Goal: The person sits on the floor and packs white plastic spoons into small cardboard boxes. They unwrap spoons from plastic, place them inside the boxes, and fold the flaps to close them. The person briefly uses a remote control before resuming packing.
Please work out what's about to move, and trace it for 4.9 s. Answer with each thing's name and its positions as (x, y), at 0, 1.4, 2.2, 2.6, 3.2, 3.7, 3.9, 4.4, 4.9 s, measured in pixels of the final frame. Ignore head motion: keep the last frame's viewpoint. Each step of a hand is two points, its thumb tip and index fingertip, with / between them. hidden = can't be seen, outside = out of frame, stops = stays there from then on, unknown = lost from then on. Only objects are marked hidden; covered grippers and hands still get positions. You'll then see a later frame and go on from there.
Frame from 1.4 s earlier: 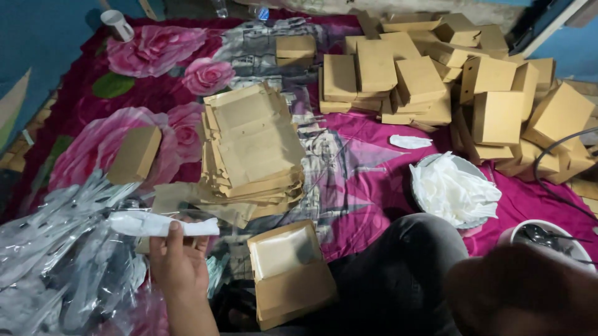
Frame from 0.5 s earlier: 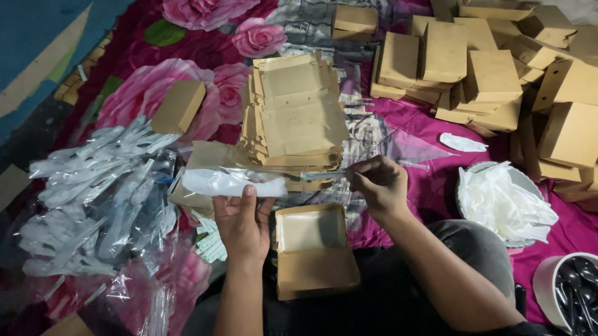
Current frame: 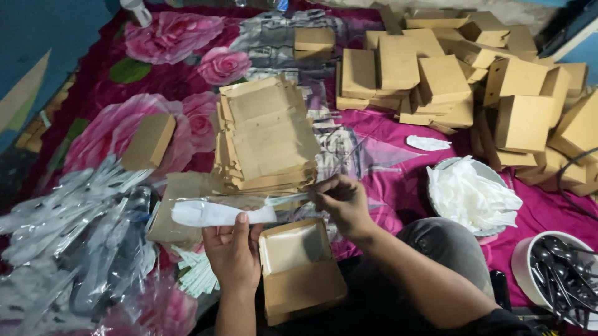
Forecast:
white spoon packet in clear plastic sleeve: (224, 214) (236, 218) (231, 219) (229, 219) (230, 218) (232, 217) (234, 216) (233, 214) (139, 228)
thin paper-wrapped toothpick: (288, 199) (262, 212) (258, 214) (256, 213) (256, 214) (251, 211) (250, 210) hidden hidden
left hand: (242, 216)/(224, 208) (250, 216)/(239, 208) (246, 217)/(234, 211) (244, 217)/(230, 209) (244, 216)/(231, 209) (248, 216)/(235, 208) (250, 215)/(239, 209) (265, 208)/(255, 216) (166, 223)/(157, 232)
right hand: (311, 193)/(320, 197) (292, 213)/(299, 202) (293, 211)/(302, 201) (290, 213)/(299, 202) (288, 215)/(296, 202) (289, 219)/(293, 204) (289, 217)/(292, 201) (301, 213)/(287, 196) (312, 207)/(300, 196)

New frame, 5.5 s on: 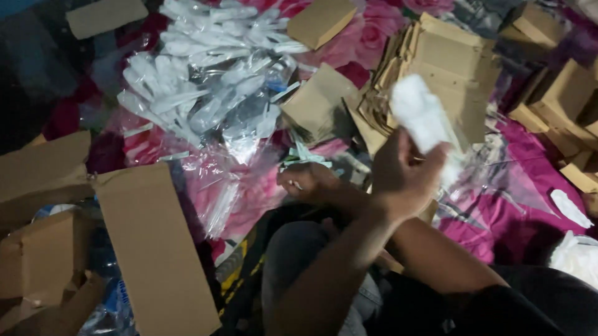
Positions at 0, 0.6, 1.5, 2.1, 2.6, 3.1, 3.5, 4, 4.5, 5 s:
white spoon packet in clear plastic sleeve: (425, 126) (408, 135) (347, 122) (422, 135) (409, 140) (423, 146) (424, 155) (432, 171) (428, 172) (437, 178)
thin paper-wrapped toothpick: (296, 185) hidden hidden (532, 182) (498, 193) (494, 193) (479, 188) hidden hidden hidden
left hand: (447, 143)/(427, 143) (419, 151)/(405, 157) (365, 132)/(352, 112) (442, 144)/(429, 132) (432, 150)/(415, 143) (450, 157)/(434, 150) (446, 169)/(428, 162) (448, 178)/(434, 187) (444, 179)/(437, 164) (453, 188)/(445, 173)
right hand: (312, 177)/(307, 176) (322, 108)/(343, 107) (417, 177)/(407, 158) (547, 209)/(537, 201) (520, 210)/(515, 200) (514, 210)/(506, 199) (500, 211)/(495, 197) (481, 207)/(482, 200) (473, 209)/(480, 206) (475, 211)/(489, 201)

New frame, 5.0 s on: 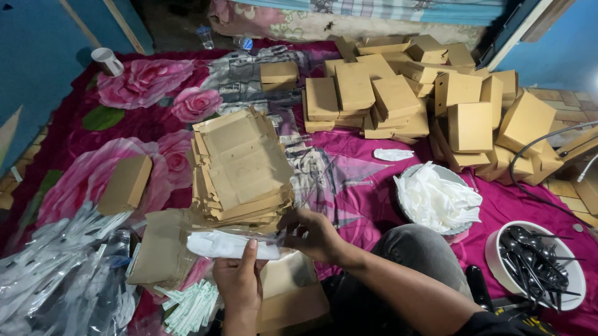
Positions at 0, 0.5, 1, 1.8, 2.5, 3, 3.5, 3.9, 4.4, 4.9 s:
white spoon packet in clear plastic sleeve: (234, 246) (240, 246) (231, 245) (218, 246) (242, 244) (225, 248) (195, 252) (190, 253) stops
black remote control: (477, 287) (477, 287) (477, 287) (477, 287) (477, 287) (477, 287) (475, 286) (473, 286) (488, 268) (477, 257)
left hand: (252, 241)/(244, 233) (259, 241)/(257, 235) (251, 241)/(246, 234) (241, 241)/(236, 235) (260, 240)/(259, 240) (246, 241)/(242, 236) (218, 241)/(208, 239) (212, 242)/(200, 241) stops
right hand: (280, 242)/(281, 228) (281, 243)/(278, 237) (285, 241)/(277, 233) (284, 243)/(276, 219) (278, 245)/(274, 224) (278, 242)/(277, 230) (444, 279)/(450, 253) (458, 291)/(479, 279) (486, 253)/(486, 228) (463, 252)/(465, 207)

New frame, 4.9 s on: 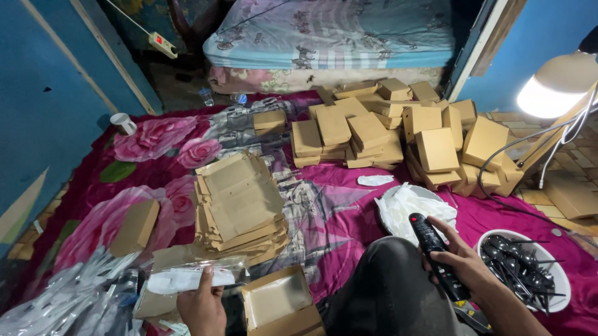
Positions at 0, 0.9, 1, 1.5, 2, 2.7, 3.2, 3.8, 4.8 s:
white spoon packet in clear plastic sleeve: (192, 279) (193, 279) (192, 280) (194, 280) (194, 280) (194, 280) (195, 280) (193, 281) (215, 273)
left hand: (209, 266)/(200, 266) (209, 267)/(201, 267) (209, 267)/(202, 272) (210, 268)/(203, 269) (211, 268)/(204, 267) (213, 268)/(203, 266) (213, 268)/(205, 267) (212, 270)/(205, 270) (233, 265)/(224, 261)
right hand: (431, 255)/(428, 217) (429, 256)/(422, 217) (425, 255)/(419, 214) (427, 254)/(419, 216) (428, 248)/(420, 216) (432, 255)/(421, 218) (430, 249)/(421, 217) (436, 247)/(429, 216) (346, 227)/(341, 214)

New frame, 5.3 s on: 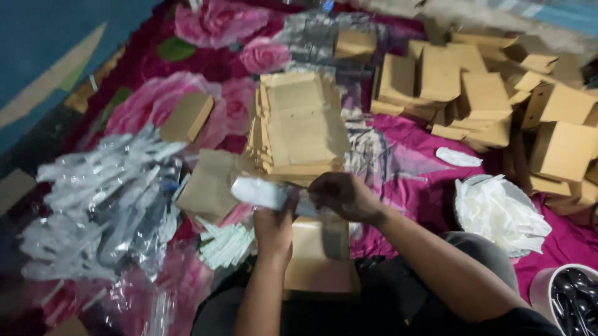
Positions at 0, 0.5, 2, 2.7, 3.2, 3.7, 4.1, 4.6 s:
white spoon packet in clear plastic sleeve: (275, 195) (295, 198) (306, 239) (306, 243) (325, 267) (325, 267) (325, 267) (297, 229)
small brown cardboard box with hinged lid: (320, 259) (320, 259) (320, 259) (320, 259) (315, 264) (310, 241) (314, 244) (315, 245)
left hand: (297, 193)/(290, 187) (270, 187)/(262, 183) (289, 235)/(286, 231) (283, 232)/(274, 226) (277, 303)/(285, 274) (292, 291)/(299, 279) (304, 297)/(299, 278) (297, 286)/(304, 284)
right hand: (314, 201)/(310, 191) (331, 204)/(323, 196) (315, 242)/(318, 239) (313, 242)/(307, 234) (369, 295)/(353, 278) (363, 275)/(361, 265) (359, 262)/(353, 257) (307, 234)/(317, 229)

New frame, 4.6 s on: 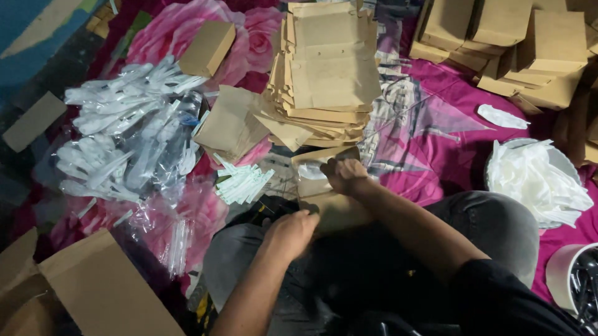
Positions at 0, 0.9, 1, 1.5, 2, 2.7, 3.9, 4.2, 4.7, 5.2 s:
small brown cardboard box with hinged lid: (332, 190) (334, 192) (336, 191) (336, 185) (334, 185) (333, 174) (333, 181) stops
left hand: (311, 224)/(317, 224) (305, 236)/(315, 228) (304, 238)/(315, 227) (314, 221)/(306, 209) (299, 213)/(303, 196) (307, 197)/(300, 184) (303, 175)/(299, 163) (306, 177)/(303, 162) (308, 180)/(303, 164) (307, 181)/(304, 168)
right hand: (326, 180)/(336, 176) (344, 163)/(337, 167) (363, 184)/(346, 188) (382, 211)/(366, 185) (381, 213)/(363, 189) (369, 169)/(371, 163) (357, 162)/(355, 152) (355, 174)/(351, 158) (355, 173)/(353, 155) (356, 174)/(355, 154)

